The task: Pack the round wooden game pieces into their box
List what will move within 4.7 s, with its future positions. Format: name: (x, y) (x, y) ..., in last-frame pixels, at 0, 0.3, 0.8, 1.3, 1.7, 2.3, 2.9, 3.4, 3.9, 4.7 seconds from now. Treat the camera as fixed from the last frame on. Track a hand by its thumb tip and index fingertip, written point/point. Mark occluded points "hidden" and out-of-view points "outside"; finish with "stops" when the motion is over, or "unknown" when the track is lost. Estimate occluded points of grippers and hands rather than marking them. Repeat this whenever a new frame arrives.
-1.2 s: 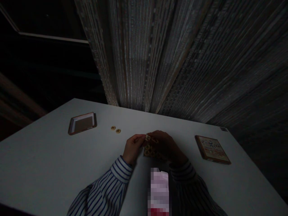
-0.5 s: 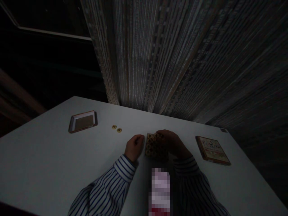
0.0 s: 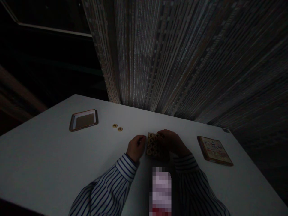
left hand: (145, 138)/(146, 138) (145, 138)/(147, 138) (145, 138)/(147, 138) (144, 138)/(146, 138) (145, 138)/(147, 139) (144, 138)/(146, 139) (144, 138)/(146, 139) (145, 139)/(146, 139) (145, 140)/(146, 139) (143, 144)/(146, 142)
right hand: (159, 137)/(158, 136) (158, 137)/(158, 137) (158, 137)/(158, 139) (159, 137)/(158, 139) (158, 137)/(157, 139) (158, 137)/(157, 139) (157, 137)/(157, 139) (159, 136)/(158, 138) (168, 138)/(166, 136) (173, 146)/(170, 144)

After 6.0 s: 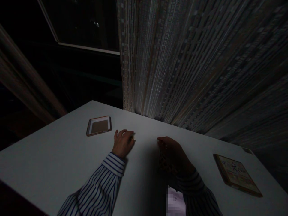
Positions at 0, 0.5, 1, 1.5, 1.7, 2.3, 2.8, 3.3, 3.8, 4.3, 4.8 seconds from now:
round wooden game piece: (133, 138) (133, 138) (134, 138) (134, 135) (134, 135) (145, 141) (162, 149) (172, 153) (173, 152) (170, 151) (169, 152)
left hand: (133, 140)/(135, 134) (133, 140)/(134, 133) (134, 139)/(135, 133) (135, 137)/(135, 131) (136, 137)/(135, 131) (147, 144)/(146, 135) (162, 153)/(163, 143) (170, 158)/(172, 148) (168, 155)/(170, 150) (167, 158)/(169, 152) (167, 155)/(166, 150)
right hand: (160, 142)/(156, 140) (161, 142)/(157, 139) (161, 142)/(157, 139) (161, 143)/(157, 139) (162, 143)/(157, 139) (167, 148)/(162, 144) (171, 154)/(166, 153) (175, 155)/(170, 152) (176, 154)/(172, 150) (173, 153)/(169, 153) (171, 156)/(165, 151)

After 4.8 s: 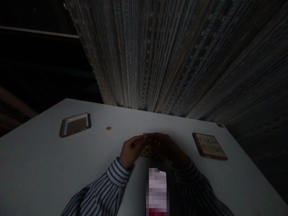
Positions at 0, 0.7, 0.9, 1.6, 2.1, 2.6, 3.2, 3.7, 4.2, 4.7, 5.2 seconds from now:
round wooden game piece: (146, 138) (147, 138) (151, 137) (159, 134) (158, 136) (158, 137) hidden hidden hidden hidden hidden
left hand: (145, 141)/(146, 137) (144, 141)/(147, 138) (142, 140)/(145, 138) (140, 140)/(141, 137) stops
right hand: (148, 141)/(143, 138) (148, 144)/(145, 139) (150, 143)/(147, 138) (159, 137)/(157, 134) (158, 138)/(157, 138) stops

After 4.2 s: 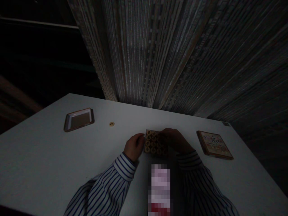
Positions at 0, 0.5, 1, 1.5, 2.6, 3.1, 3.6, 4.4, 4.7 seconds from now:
left hand: (143, 138)/(144, 135) (143, 138)/(144, 135) (143, 138)/(144, 135) (143, 138)/(144, 135) (143, 139)/(145, 136) (144, 141)/(146, 138) (144, 142)/(147, 138) (134, 140)/(136, 139) (122, 139)/(123, 138)
right hand: (161, 135)/(159, 136) (161, 136)/(159, 136) (161, 136)/(160, 136) (161, 135)/(160, 136) (163, 134)/(160, 131) (167, 134)/(166, 134) (167, 135)/(166, 137) (161, 129)/(159, 131) (158, 126)/(156, 127)

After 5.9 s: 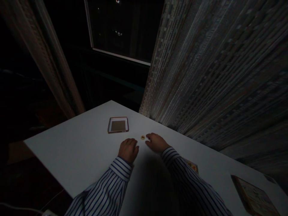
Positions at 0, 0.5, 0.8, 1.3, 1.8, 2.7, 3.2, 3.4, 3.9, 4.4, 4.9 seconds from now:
round wooden game piece: (143, 137) (143, 137) (144, 139) (145, 143) (149, 149) (172, 161) (181, 165) (184, 166) (192, 165) (202, 165) (204, 164)
left hand: (137, 146)/(138, 143) (136, 144)/(138, 143) (136, 143)/(138, 140) (145, 145)/(143, 143) (151, 149)/(149, 149) (175, 163)/(170, 161) (186, 168)/(179, 166) (188, 169)/(181, 166) (184, 166)/(182, 164) (177, 180)/(181, 167) (176, 180)/(180, 169)
right hand: (146, 142)/(146, 139) (142, 139)/(143, 139) (143, 141)/(143, 139) (144, 146)/(143, 143) (150, 153)/(148, 147) (175, 166)/(171, 159) (181, 170)/(179, 160) (183, 171)/(180, 161) (192, 170)/(188, 162) (203, 170)/(201, 161) (204, 168)/(202, 161)

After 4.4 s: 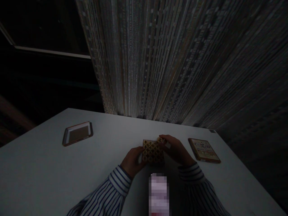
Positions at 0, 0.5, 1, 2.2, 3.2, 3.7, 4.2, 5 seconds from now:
right hand: (160, 143)/(158, 137) (163, 142)/(162, 137) (162, 141)/(161, 137) (162, 146)/(160, 144) stops

